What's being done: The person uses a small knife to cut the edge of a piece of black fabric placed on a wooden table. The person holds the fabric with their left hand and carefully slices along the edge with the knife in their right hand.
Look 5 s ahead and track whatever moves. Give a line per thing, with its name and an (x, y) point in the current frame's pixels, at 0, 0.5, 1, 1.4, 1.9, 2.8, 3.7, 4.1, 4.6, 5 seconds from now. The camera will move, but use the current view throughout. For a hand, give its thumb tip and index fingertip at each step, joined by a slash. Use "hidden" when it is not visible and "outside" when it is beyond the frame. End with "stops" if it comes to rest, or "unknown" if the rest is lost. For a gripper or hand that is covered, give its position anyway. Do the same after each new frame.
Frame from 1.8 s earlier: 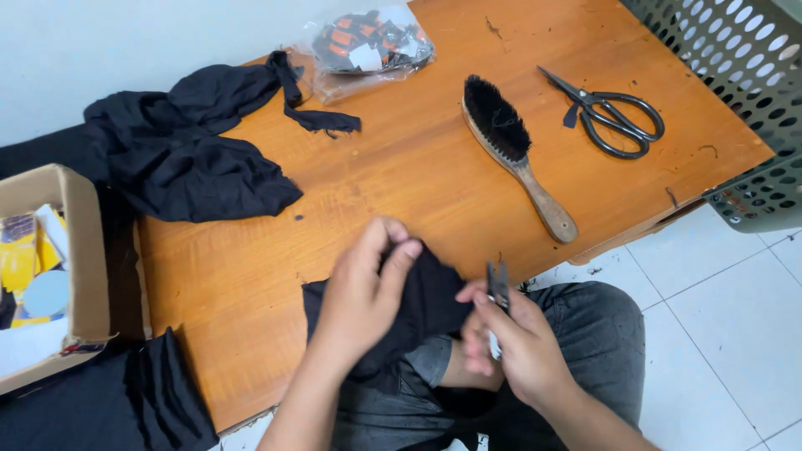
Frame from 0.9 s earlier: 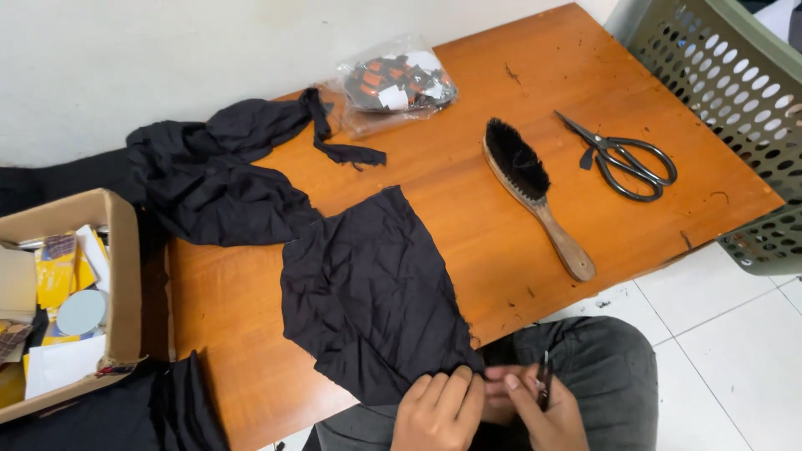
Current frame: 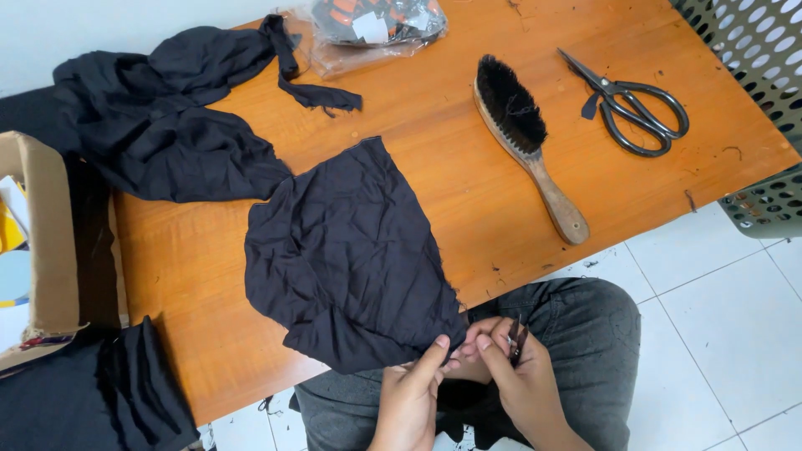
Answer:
small metal thread snips (knife): (516, 341) (512, 340) (528, 350) (497, 383) (495, 391) (502, 376) (533, 355) (539, 356) (500, 390) (497, 391)
left hand: (446, 339)/(454, 340) (461, 368)/(444, 326) (463, 360)/(447, 332) (475, 365)/(469, 357) (476, 364)/(475, 351) (455, 343)/(460, 343) (469, 360)/(474, 362) (472, 362)/(467, 358) (476, 364)/(450, 326) (478, 359)/(463, 344)
right hand: (482, 338)/(500, 358) (468, 348)/(498, 357) (494, 350)/(493, 363) (499, 365)/(487, 392) (497, 368)/(464, 402) (505, 357)/(493, 388) (477, 366)/(514, 372) (517, 358)/(507, 376) (504, 374)/(480, 412) (504, 375)/(489, 419)

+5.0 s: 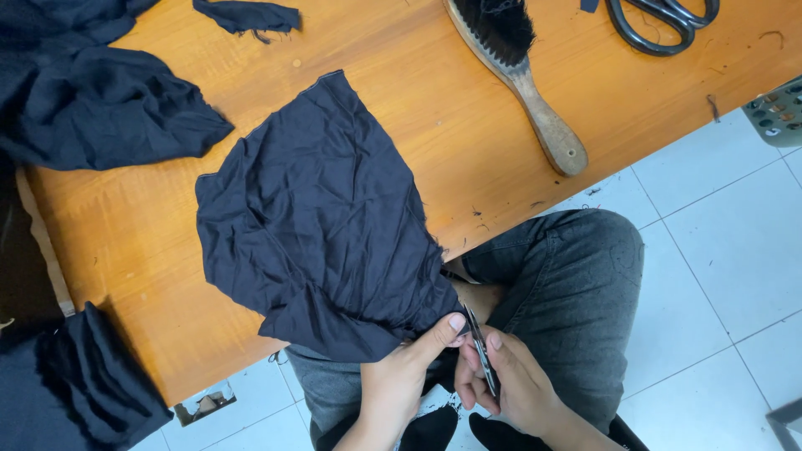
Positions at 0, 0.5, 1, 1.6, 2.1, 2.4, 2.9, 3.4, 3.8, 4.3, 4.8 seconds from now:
left hand: (458, 318)/(443, 302) (464, 320)/(440, 295) (460, 322)/(445, 319) (461, 326)/(447, 315) (462, 328)/(450, 306) (463, 328)/(450, 302) (467, 332)/(460, 324) (467, 336)/(449, 347) (468, 337)/(458, 344) (471, 342)/(458, 354) (470, 343)/(466, 341)
right hand: (487, 333)/(473, 377) (484, 329)/(466, 395) (479, 329)/(471, 396) (480, 326)/(471, 401) (481, 325)/(472, 396) (480, 323)/(472, 391) (481, 321)/(471, 383) (482, 319)/(464, 377) (482, 320)/(459, 378) (485, 317)/(454, 378) (483, 315)/(469, 371)

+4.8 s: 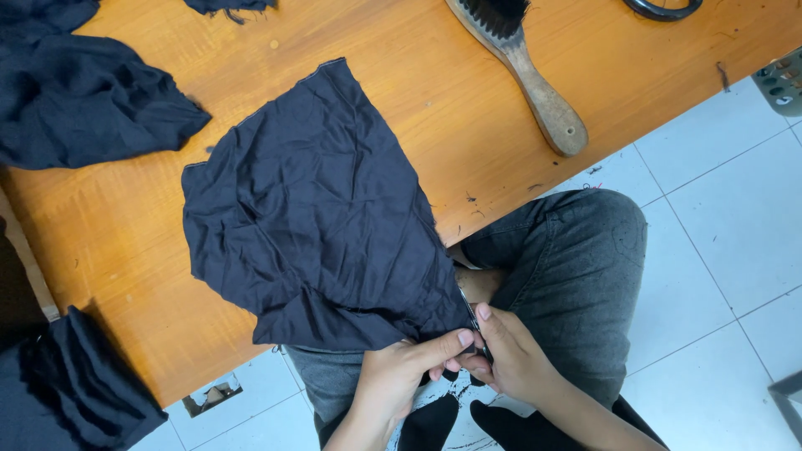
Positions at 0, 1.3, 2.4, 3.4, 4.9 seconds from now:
black fabric panel: (320, 215) (325, 231) stops
small metal thread snips (knife): (475, 326) (508, 311) (487, 341) (480, 329) (476, 329)
left hand: (467, 335)/(463, 333) (441, 277)/(428, 252) (457, 300)/(436, 278) (460, 302)/(442, 283) (460, 313)/(440, 283)
right hand: (480, 306)/(466, 364) (475, 323)/(482, 337) (491, 319)/(484, 361) (489, 318)/(486, 361) (485, 316)/(480, 355)

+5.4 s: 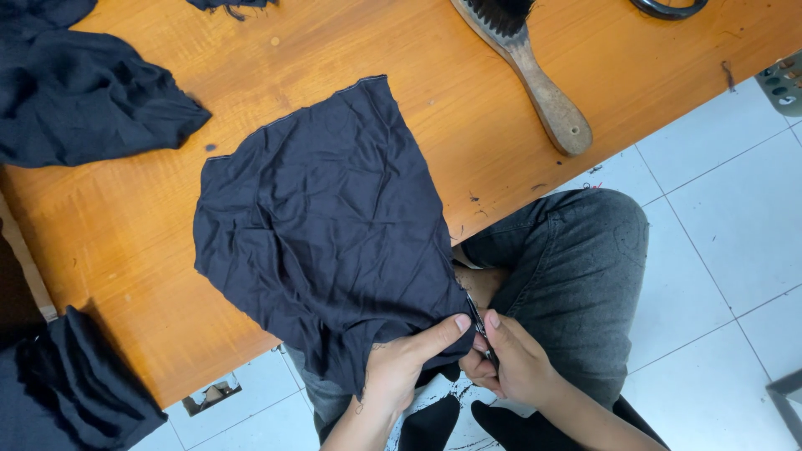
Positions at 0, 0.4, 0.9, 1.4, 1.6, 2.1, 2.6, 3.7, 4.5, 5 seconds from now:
black fabric panel: (332, 229) (333, 230) (333, 231) (333, 232) (333, 232) (333, 234) (336, 238) (300, 217) (290, 207) (281, 204)
small metal thread snips (knife): (480, 328) (476, 320) (471, 311) (469, 303) (470, 305) (492, 288) (530, 269) (512, 245) (497, 267) (515, 257)
left hand: (464, 317)/(448, 291) (464, 319)/(452, 299) (465, 323)/(453, 297) (461, 323)/(447, 290) (461, 325)/(455, 301) (460, 323)/(453, 295) (449, 316)/(437, 297) (376, 221)/(397, 169) (430, 220)/(352, 109) (363, 161)/(327, 102)
right hand: (490, 315)/(481, 357) (485, 312)/(483, 371) (477, 309)/(480, 350) (479, 302)/(479, 344) (479, 303)/(482, 343) (495, 314)/(483, 322) (472, 278)/(508, 294) (450, 266)/(492, 268) (443, 286)/(485, 287) (454, 273)/(498, 278)

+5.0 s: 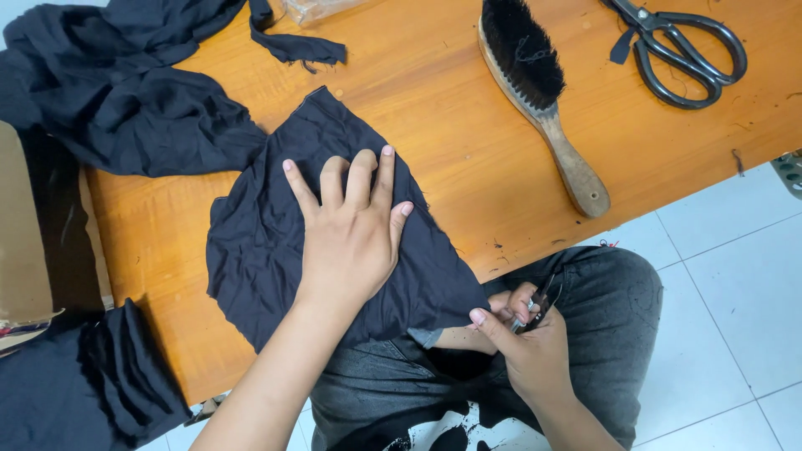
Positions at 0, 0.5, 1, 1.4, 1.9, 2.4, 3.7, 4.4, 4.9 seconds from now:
black fabric panel: (332, 232) (333, 226) (328, 226) (332, 235) (332, 238) (334, 244) (326, 246) stops
small metal thread snips (knife): (536, 304) (537, 306) (536, 309) (528, 318) (510, 295) (535, 302) (496, 325) (478, 317) (469, 302)
left hand: (410, 203)/(386, 151) (473, 275)/(421, 179) (476, 302)/(420, 176) (490, 348)/(440, 202) (447, 263)/(439, 216) (447, 283)/(438, 221) (445, 297)/(431, 211) stops
right hand: (477, 313)/(519, 322) (474, 316)/(512, 325) (473, 317)/(511, 330) (529, 313)/(501, 329) (516, 288)/(484, 311) (477, 303)/(508, 319) (500, 306)/(493, 353) (480, 295)/(473, 340) (469, 320)/(473, 360)

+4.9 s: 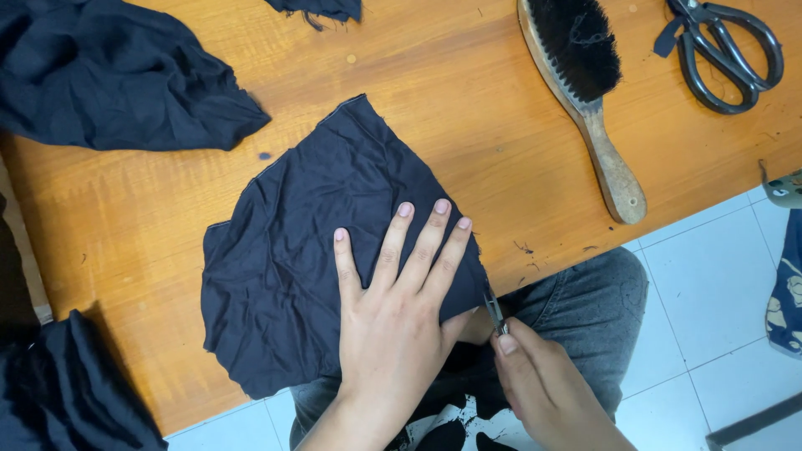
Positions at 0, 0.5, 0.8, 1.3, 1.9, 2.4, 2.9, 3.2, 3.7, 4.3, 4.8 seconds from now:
small metal thread snips (knife): (495, 313) (493, 309) (495, 303) (492, 293) (512, 325) (522, 338) (505, 330) (503, 330) (503, 325) stops
right hand: (496, 334)/(499, 377) (494, 333)/(506, 370) (492, 330)/(502, 362) (490, 319)/(504, 357) (512, 319)/(519, 370) (524, 315)/(525, 366) (513, 310)/(507, 363) (513, 311)/(503, 362) (509, 306)/(501, 357) (508, 297)/(500, 351) (507, 299)/(498, 352)

